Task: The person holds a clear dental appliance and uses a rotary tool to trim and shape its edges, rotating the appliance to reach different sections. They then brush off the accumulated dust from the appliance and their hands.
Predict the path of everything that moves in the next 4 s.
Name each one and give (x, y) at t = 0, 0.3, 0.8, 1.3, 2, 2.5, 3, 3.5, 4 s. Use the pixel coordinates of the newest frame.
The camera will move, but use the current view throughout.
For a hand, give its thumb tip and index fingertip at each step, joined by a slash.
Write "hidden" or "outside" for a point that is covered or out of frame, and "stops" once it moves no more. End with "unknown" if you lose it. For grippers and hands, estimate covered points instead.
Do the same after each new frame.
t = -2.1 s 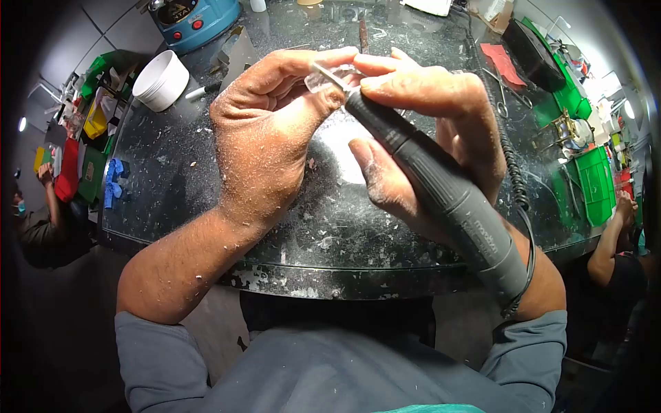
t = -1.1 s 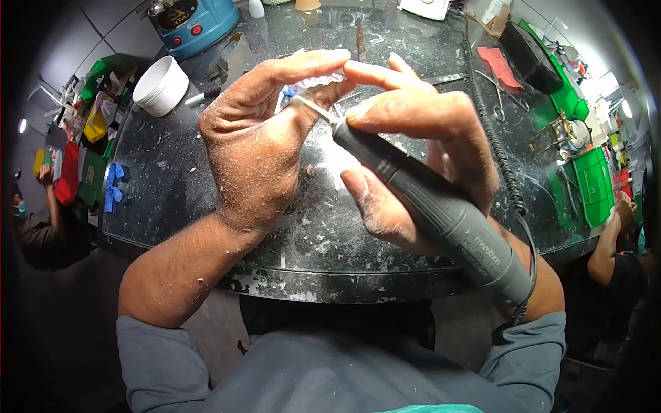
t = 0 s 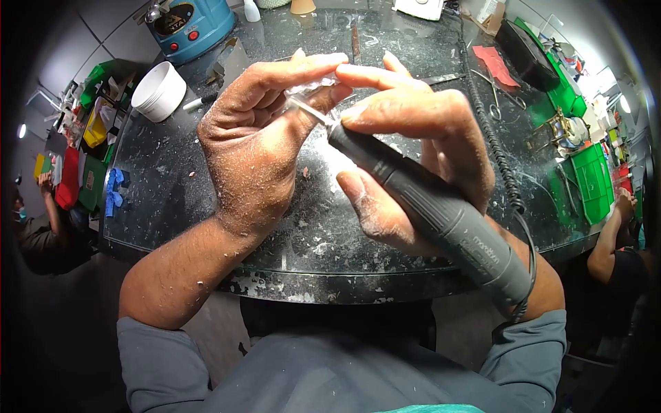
clear dental appliance: (310, 88) (317, 88) (349, 109) (324, 102) (299, 91) (296, 89) (297, 88) stops
dark gray rotary tool: (432, 204) (455, 184) (474, 164) (483, 155) (483, 177) (480, 182) (467, 189) stops
left hand: (310, 98)/(325, 65) (336, 100)/(335, 68) (368, 116)/(389, 85) (361, 107)/(368, 80) (333, 96)/(357, 70) (331, 85)/(351, 66) (332, 86)/(347, 54) (334, 90)/(345, 53) (334, 92)/(345, 57)
right hand: (348, 175)/(369, 118) (370, 155)/(412, 64) (376, 107)/(413, 40) (398, 91)/(414, 26) (404, 118)/(430, 72) (397, 128)/(419, 84) (383, 128)/(423, 75) (382, 135)/(417, 86) (385, 134)/(404, 91)

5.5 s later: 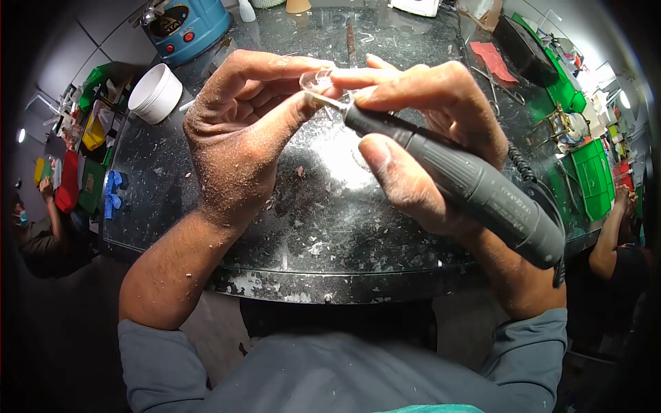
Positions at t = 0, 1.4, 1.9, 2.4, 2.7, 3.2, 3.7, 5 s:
clear dental appliance: (316, 81) (366, 80) (357, 78) (344, 84) (341, 91) (337, 95) (342, 78) (343, 65)
dark gray rotary tool: (460, 176) (495, 117) (459, 161) (450, 162) (454, 175) (439, 178) (426, 189) (428, 197)
left hand: (312, 96)/(302, 66) (313, 73)/(329, 73) (331, 100)/(325, 69) (315, 96)/(336, 65) (317, 89)/(333, 63) (335, 110)/(338, 86) (327, 108)/(320, 81) (316, 110)/(313, 85)
right hand: (376, 143)/(381, 88) (393, 54)/(403, 23) (367, 101)/(397, 48) (363, 100)/(399, 75) (364, 111)/(380, 59) (364, 135)/(396, 82) (356, 143)/(381, 89) (346, 155)/(380, 96)

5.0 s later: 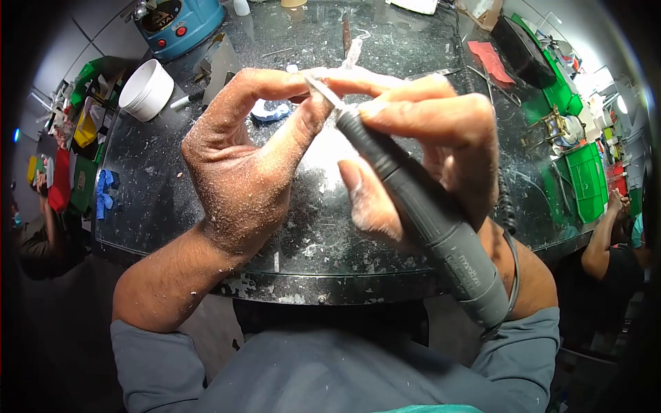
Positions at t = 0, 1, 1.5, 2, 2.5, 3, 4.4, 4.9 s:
clear dental appliance: (341, 66) (339, 61) (346, 61) (331, 83) (336, 93) (337, 94) (351, 96) (341, 94)
dark gray rotary tool: (426, 209) (430, 211) (436, 210) (461, 195) (451, 189) (448, 192) (492, 137) (464, 163)
left hand: (312, 113)/(310, 87) (294, 97)/(308, 73) (298, 99)/(312, 80) (329, 102)/(325, 74) (329, 110)/(340, 78) (328, 111)/(336, 79) (318, 94)/(341, 82) (310, 82)/(330, 71)
right hand: (343, 162)/(382, 105) (352, 172)/(384, 114) (350, 173)/(383, 119) (372, 146)/(434, 79) (373, 141)/(400, 88) (367, 141)/(395, 90) (405, 78)/(418, 32) (385, 104)/(411, 59)

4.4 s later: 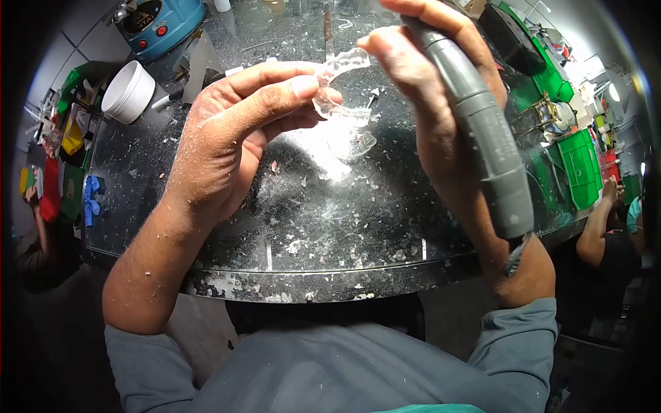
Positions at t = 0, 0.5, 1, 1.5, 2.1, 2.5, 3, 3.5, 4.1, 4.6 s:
clear dental appliance: (326, 83) (315, 81) (314, 79) (314, 78) (310, 77) (311, 77) (309, 74) (309, 66) (308, 56) (305, 52)
dark gray rotary tool: (480, 119) (449, 146) (437, 151) (431, 156) (429, 162) (430, 159) (427, 158) (429, 162) (440, 157) (450, 154)
left hand: (291, 82)/(317, 69) (281, 70)/(305, 59) (278, 69)/(307, 60) (277, 73)/(305, 58) (274, 69)/(303, 58) (281, 71)/(307, 56) (284, 71)/(303, 56) (285, 72)/(297, 51) (284, 75)/(291, 47) (277, 72)/(283, 40)
right hand: (382, 61)/(395, 12) (359, 86)/(384, 36) (353, 103)/(365, 57) (333, 113)/(354, 61) (338, 117)/(344, 68) (343, 110)/(355, 62) (342, 109)/(353, 59) (345, 111)/(357, 60) (366, 102)/(380, 54) (349, 126)/(370, 61)

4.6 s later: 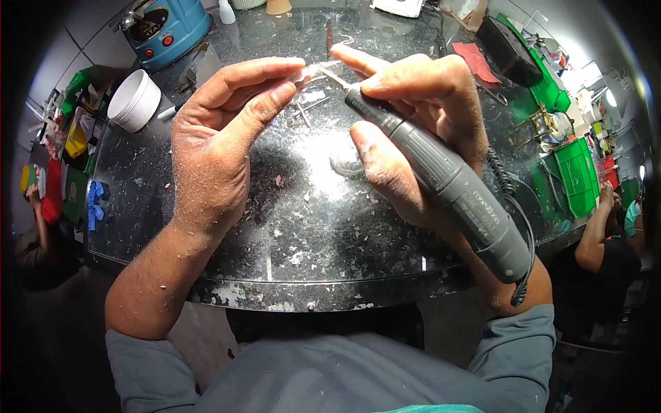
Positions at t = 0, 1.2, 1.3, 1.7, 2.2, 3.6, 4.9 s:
clear dental appliance: (310, 73) (312, 90) (312, 89) (312, 90) (313, 89) (306, 93) (305, 99)
dark gray rotary tool: (444, 173) (436, 166) (438, 166) (437, 168) (432, 174) (426, 184) (408, 206)
left hand: (283, 92)/(289, 61) (287, 99)/(302, 66) (286, 99)/(303, 66) (287, 98)/(305, 67) (290, 101)/(307, 70) (290, 99)/(303, 74) (298, 111)/(291, 77)
right hand: (351, 147)/(372, 86) (356, 124)/(370, 78) (356, 124)/(370, 78) (355, 123)/(368, 78) (355, 123)/(374, 74) (334, 143)/(356, 95) (335, 153)/(345, 105)

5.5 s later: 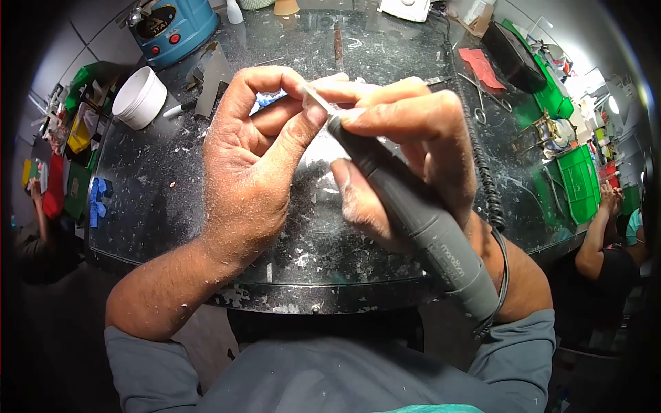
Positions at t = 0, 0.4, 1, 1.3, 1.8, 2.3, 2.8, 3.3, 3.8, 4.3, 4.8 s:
clear dental appliance: (314, 99) (324, 98) (339, 109) (343, 99) (331, 92) (328, 90) (327, 90) (327, 91) (327, 89) (327, 89) (327, 78)
dark gray rotary tool: (418, 209) (466, 179) (482, 139) (497, 139) (462, 168) (446, 169) (438, 176) (434, 182) (435, 181) (436, 181) (449, 185)
left hand: (316, 113)/(305, 75) (323, 110)/(318, 84) (323, 110)/(326, 79) (309, 102)/(336, 87) (296, 96)/(326, 78) (294, 95)/(326, 78) (296, 95)/(328, 78) (297, 98)/(324, 84) (300, 97)/(324, 80) (302, 99)/(324, 76) (305, 101)/(315, 73)
right hand: (348, 156)/(363, 107) (367, 115)/(397, 51) (381, 91)/(389, 47) (413, 73)/(424, 31) (381, 111)/(406, 67) (373, 129)/(404, 73) (359, 136)/(379, 89) (349, 137)/(374, 98) (351, 133)/(375, 100) (350, 137)/(378, 92) (368, 143)/(392, 92)

